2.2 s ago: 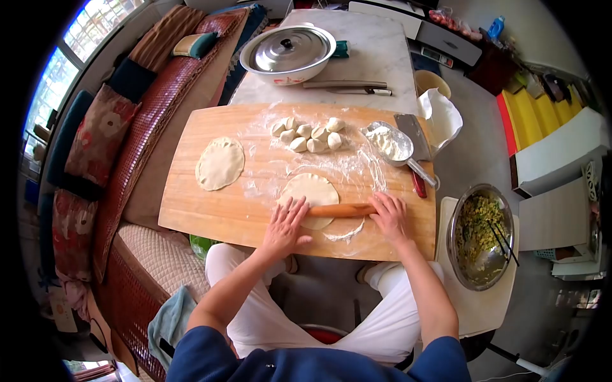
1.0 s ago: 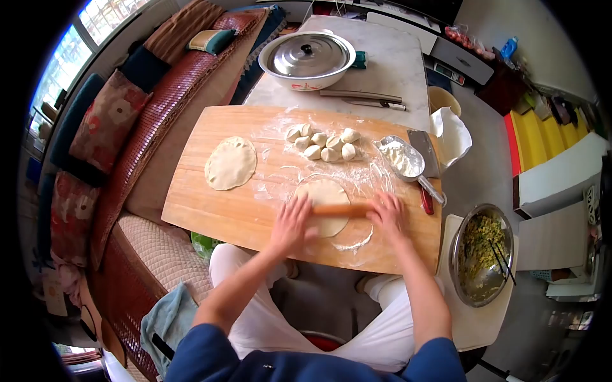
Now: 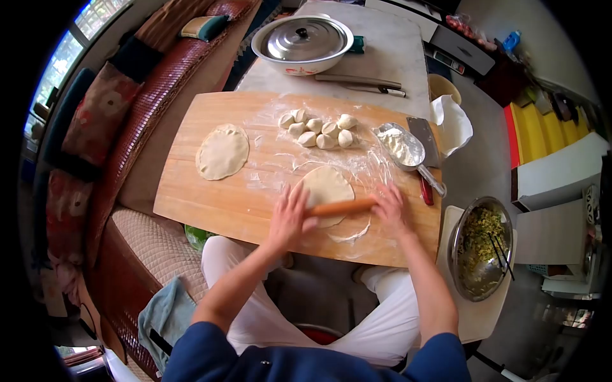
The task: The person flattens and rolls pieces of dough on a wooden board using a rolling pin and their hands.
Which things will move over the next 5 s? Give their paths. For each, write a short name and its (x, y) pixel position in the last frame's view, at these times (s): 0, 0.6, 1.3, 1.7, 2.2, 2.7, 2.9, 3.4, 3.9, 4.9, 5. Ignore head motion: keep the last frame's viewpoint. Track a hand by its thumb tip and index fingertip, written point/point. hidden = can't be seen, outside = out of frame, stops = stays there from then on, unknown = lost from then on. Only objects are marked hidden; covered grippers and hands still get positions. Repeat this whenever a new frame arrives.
wooden rolling pin: (338, 207) (338, 219) (368, 191) (359, 207) (344, 197) (369, 174) (342, 206) (341, 175) (356, 195) (388, 188) (401, 182)
flat round dough wrapper: (324, 196) (324, 196) (324, 196) (323, 207) (319, 201) (322, 204) (314, 205) (319, 199) stops
left hand: (316, 222)/(306, 190) (315, 242)/(311, 210) (313, 191)/(296, 168) (315, 216)/(307, 179) (318, 212)/(308, 176) (327, 218)/(323, 184) (297, 219)/(290, 186) (311, 184)/(295, 159) (315, 211)/(319, 180) (317, 196)/(319, 173) (333, 203)/(334, 181)
right hand: (371, 209)/(368, 198) (371, 214)/(369, 202) (391, 219)/(397, 205) (390, 229)/(394, 216) (380, 204)/(380, 189) (389, 202)/(394, 192) (376, 222)/(380, 208) (368, 192)/(369, 175) (389, 212)/(391, 197) (411, 219)/(418, 209) (417, 218)/(424, 210)

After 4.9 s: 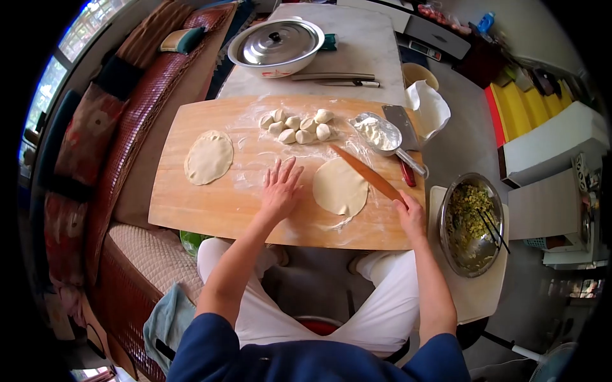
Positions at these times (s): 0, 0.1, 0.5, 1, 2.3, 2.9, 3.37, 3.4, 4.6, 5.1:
wooden rolling pin: (368, 174) (381, 167) (374, 171) (372, 167) (322, 206) (317, 200) (322, 195) (322, 195) (311, 205) (309, 227)
flat round dough wrapper: (340, 186) (340, 186) (327, 187) (296, 188) stops
left hand: (301, 188)/(300, 167) (316, 193)/(315, 172) (327, 194)/(328, 169) (367, 222)/(370, 197) (274, 195)/(262, 171) (295, 239)/(290, 206) (295, 214)/(292, 185) (296, 217)/(294, 189) (288, 226)/(278, 195) (273, 224)/(264, 199)
right hand: (394, 201)/(400, 191) (400, 200)/(407, 191) (393, 199)/(400, 191) (392, 198)/(399, 190) (356, 215)/(357, 202) (345, 195)/(341, 185) (352, 193)/(350, 178) (353, 197)/(351, 181) (346, 204)/(341, 193) (351, 223)/(342, 212)

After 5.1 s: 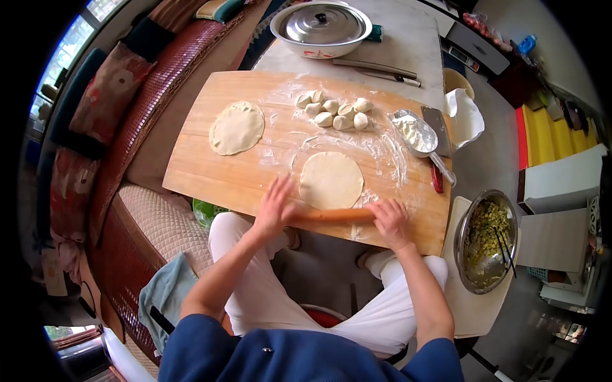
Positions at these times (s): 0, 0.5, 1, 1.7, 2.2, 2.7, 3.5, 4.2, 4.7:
wooden rolling pin: (333, 216) (393, 161) stops
flat round dough wrapper: (331, 181) (330, 181) (332, 184) (236, 128) stops
small dough ball: (323, 119) (323, 119) (323, 119) (323, 119) (333, 151) (343, 188) (351, 189) (357, 189) hidden
left hand: (297, 207)/(292, 179) (317, 173)/(309, 160) (320, 164)/(317, 158) (215, 120)/(211, 117) (328, 119)/(328, 111) (345, 195)/(347, 183) (382, 198)/(384, 172) (355, 185)/(354, 177) (384, 199)/(385, 178)
right hand: (376, 218)/(370, 207) (407, 199)/(415, 190) stops

